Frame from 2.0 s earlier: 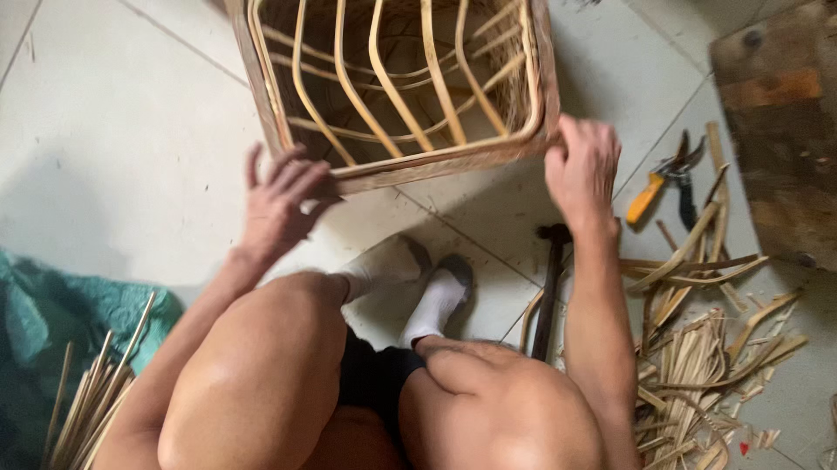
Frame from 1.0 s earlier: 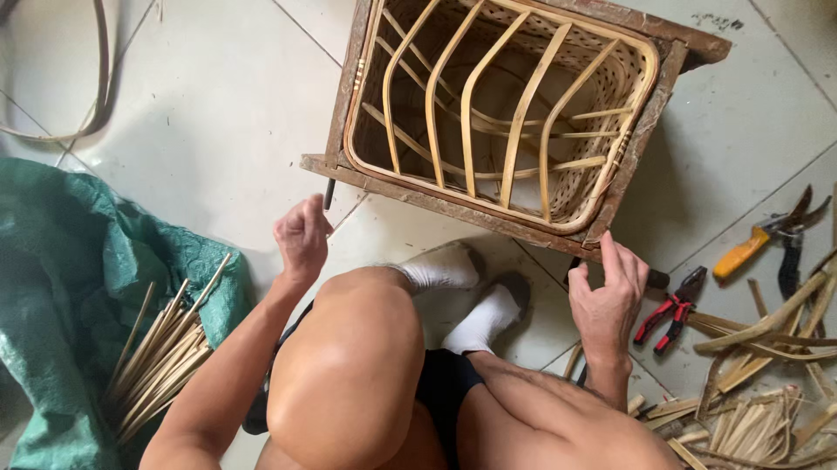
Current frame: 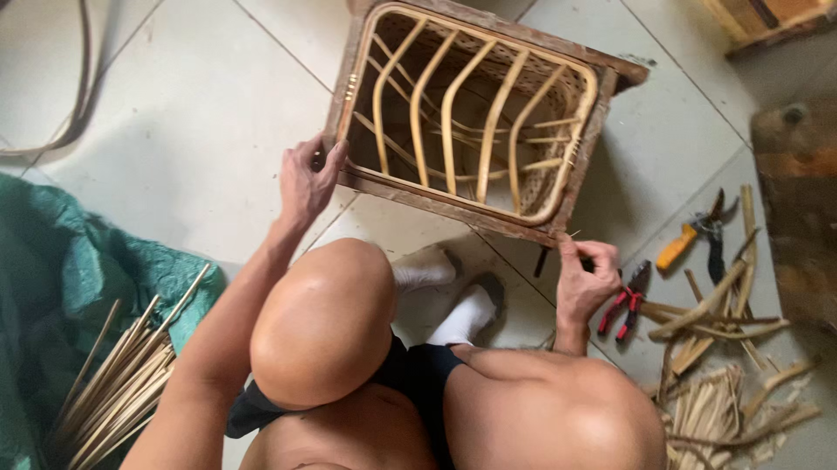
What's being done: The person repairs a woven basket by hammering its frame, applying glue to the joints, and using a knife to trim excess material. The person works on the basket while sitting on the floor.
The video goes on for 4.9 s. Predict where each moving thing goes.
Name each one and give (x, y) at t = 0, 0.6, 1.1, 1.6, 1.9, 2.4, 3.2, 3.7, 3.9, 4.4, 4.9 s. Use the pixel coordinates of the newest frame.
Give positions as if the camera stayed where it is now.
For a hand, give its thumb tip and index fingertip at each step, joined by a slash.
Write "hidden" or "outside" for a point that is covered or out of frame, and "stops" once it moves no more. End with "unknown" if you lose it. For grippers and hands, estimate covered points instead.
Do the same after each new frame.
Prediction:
woven basket in reddish wooden mold: (468, 120) (487, 122) (374, 107) (151, 2) (173, 29) outside (320, 16) (326, 3) outside outside outside
woven basket in brown wooden mold: (800, 215) (800, 215) (800, 215) (800, 215) (800, 215) (800, 215) (800, 215) (800, 215) (800, 215) outside outside
orange-handled pruning shears: (697, 235) (697, 235) (697, 235) (697, 235) (697, 235) (697, 235) (724, 206) (662, 312) (668, 310) hidden hidden
bunch of bamboo scrap strips: (713, 311) (713, 311) (713, 311) (713, 311) (713, 311) (713, 311) (732, 305) (699, 361) (705, 363) (711, 346) (711, 346)
left hand: (347, 146)/(330, 134) (362, 139)/(341, 133) (254, 162)/(238, 165) (299, 146)/(304, 109) (383, 144)/(381, 146) (337, 127)/(342, 119) (317, 85)/(293, 91) (319, 77)/(297, 78) (315, 73)/(296, 80) (332, 75)/(316, 78) (332, 63)/(315, 72)
right hand: (562, 237)/(576, 242) (551, 264)/(596, 230) (498, 217)/(530, 181) (401, 213)/(399, 197) (417, 208)/(415, 197) (467, 190)/(470, 180) (698, 208)/(779, 224) (647, 320)/(703, 298) (671, 318)/(715, 302) outside (812, 86)/(793, 124)

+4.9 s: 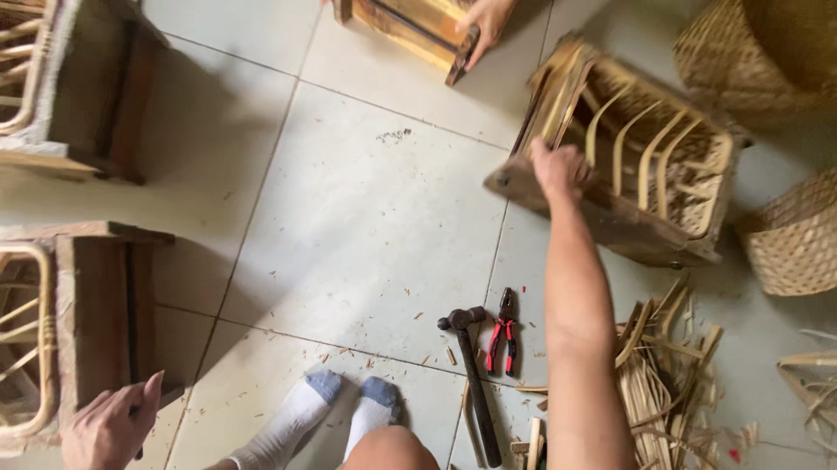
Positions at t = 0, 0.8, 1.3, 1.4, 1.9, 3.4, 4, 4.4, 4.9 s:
woven basket in reddish wooden mold: (52, 337) outside outside outside (88, 331) stops
woven basket in brown wooden mold: (634, 154) (567, 206) (494, 274) (486, 285) (474, 347) (427, 325) (403, 292) (398, 275) (389, 284)
ball-peen hammer: (473, 379) (473, 379) (473, 379) (473, 379) (473, 379) (557, 462) (522, 379) (524, 274) (435, 228)
left hand: (153, 379)/(142, 396) (129, 400)/(122, 417) (151, 386)/(128, 415) (171, 392)/(141, 394) (386, 389)/(387, 347) (342, 390)/(382, 386) (321, 343)/(319, 310) (313, 318)/(311, 289) (315, 314)/(309, 286)
right hand: (536, 141)/(547, 165) (476, 237)/(500, 239) (426, 329)/(449, 325) (423, 351)/(444, 345) (436, 454)/(475, 425) (557, 430)/(546, 425) (511, 340)/(503, 334) (512, 257)/(508, 244) (427, 233)/(421, 228)

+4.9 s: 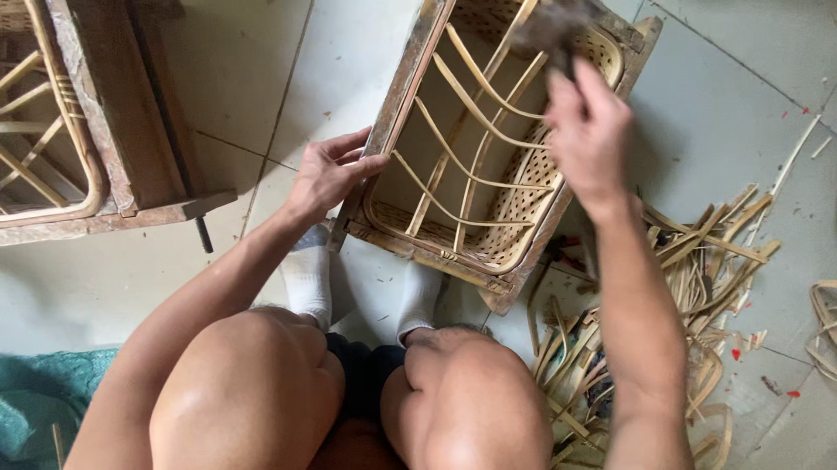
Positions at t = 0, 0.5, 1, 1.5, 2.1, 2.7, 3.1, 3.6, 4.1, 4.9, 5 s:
woven basket in brown wooden mold: (484, 141) (485, 127) (497, 135) (503, 128) (484, 146) (489, 136) (494, 130) (507, 125) (491, 120) stops
ball-peen hammer: (569, 78) (443, 96) (420, 160) (413, 176) (625, 266) (692, 161) (683, 152) (687, 148) (621, 25) outside outside
left hand: (381, 160)/(371, 126) (371, 164)/(365, 124) (361, 222)/(354, 173) (362, 221)/(356, 174) (389, 249)/(397, 208) (394, 242)/(396, 211) (397, 239)/(399, 208) (406, 233)/(401, 185) (371, 183)/(364, 150) (370, 181)/(359, 152) (368, 181)/(357, 152)
right hand: (560, 83)/(546, 75) (434, 97)/(428, 63) (412, 172)/(410, 132) (407, 197)/(406, 159) (597, 251)/(606, 244) (613, 130)/(622, 119) (604, 132)/(622, 117) (672, 106)/(672, 95) (620, 13)/(605, 19) outside outside

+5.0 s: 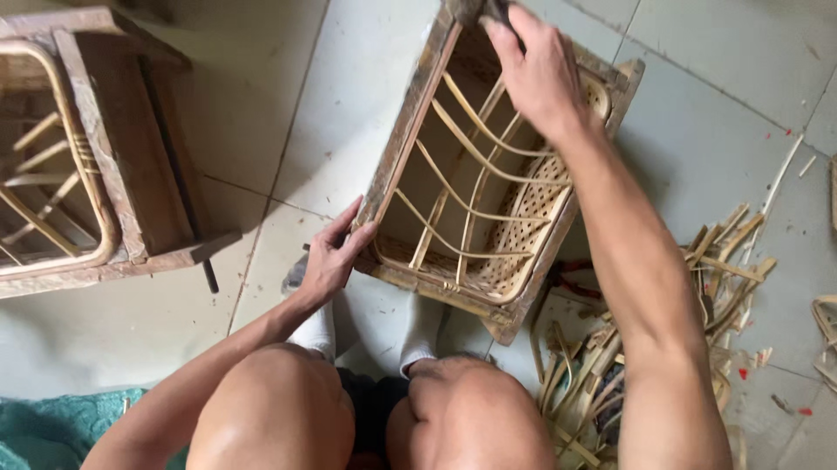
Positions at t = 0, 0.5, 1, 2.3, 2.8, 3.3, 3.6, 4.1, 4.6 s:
woven basket in brown wooden mold: (484, 163) (499, 164) (507, 193) (491, 202) (498, 192) (502, 163) (509, 175) (495, 161) (481, 184)
ball-peen hammer: (497, 20) (445, 123) (528, 312) (584, 317) (459, 324) (410, 273) (568, 335) (499, 344) (490, 351)
left hand: (370, 225)/(359, 194) (329, 205)/(355, 193) (381, 260)/(380, 223) (387, 248)/(384, 203) (377, 235)/(378, 195) (356, 209)/(370, 193) (376, 225)/(378, 188) (390, 201)/(381, 185) (402, 305)/(419, 273)
right hand: (501, 22)/(498, 14) (444, 137)/(446, 144) (519, 322)/(520, 305) (567, 320)/(569, 299) (453, 323)/(458, 292) (413, 281)/(414, 244) (546, 339)/(537, 337) (487, 375)/(488, 370) (482, 355)/(488, 344)

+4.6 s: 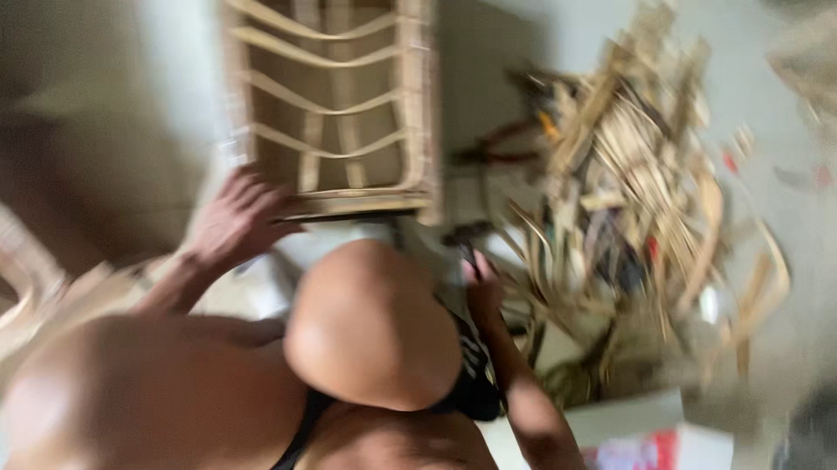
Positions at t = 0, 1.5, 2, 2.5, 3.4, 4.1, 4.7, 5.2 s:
woven basket in brown wooden mold: (333, 98) (381, 68) stops
ball-peen hammer: (471, 258) (466, 295) stops
glue bottle with red tip: hidden hidden hidden (625, 400) (438, 174) (457, 141) (529, 219) (554, 238)
large brass-handled scissors: hidden (546, 388) (546, 388) (546, 388) (546, 388) (546, 388) (511, 373) (522, 398)
right hand: (469, 267)/(475, 256) (628, 404)/(627, 408) (570, 425)/(571, 428) (630, 413)/(626, 397) (449, 191)/(455, 173) (548, 378)/(552, 370) (495, 391)/(519, 385) (488, 405)/(503, 420)

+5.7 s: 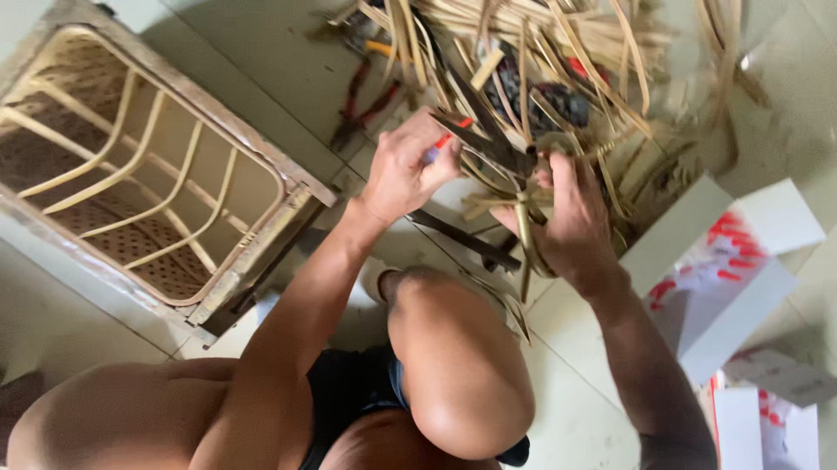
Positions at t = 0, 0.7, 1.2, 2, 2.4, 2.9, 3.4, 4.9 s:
glue bottle with red tip: (432, 150) (401, 132) (379, 120) (353, 159) (365, 159) (408, 146) (420, 225) (334, 187)
large brass-handled scissors: (513, 163) (485, 141) (552, 163) (545, 269) stops
thin glue applicator needle: hidden hidden hidden hidden hidden (714, 269) (469, 166) (268, 88)
left hand: (453, 146)/(447, 145) (419, 130)/(417, 125) (406, 112)/(397, 101) (372, 161)/(373, 154) (385, 151)/(375, 151) (437, 135)/(423, 135) (404, 209)/(447, 210) (280, 127)/(324, 124)
right hand: (499, 218)/(549, 155) (465, 190)/(523, 118) (531, 197)/(578, 162) (684, 283)/(688, 284) (655, 285)/(659, 292) (735, 262)/(729, 260) (464, 179)/(456, 159) (344, 214)/(347, 168)

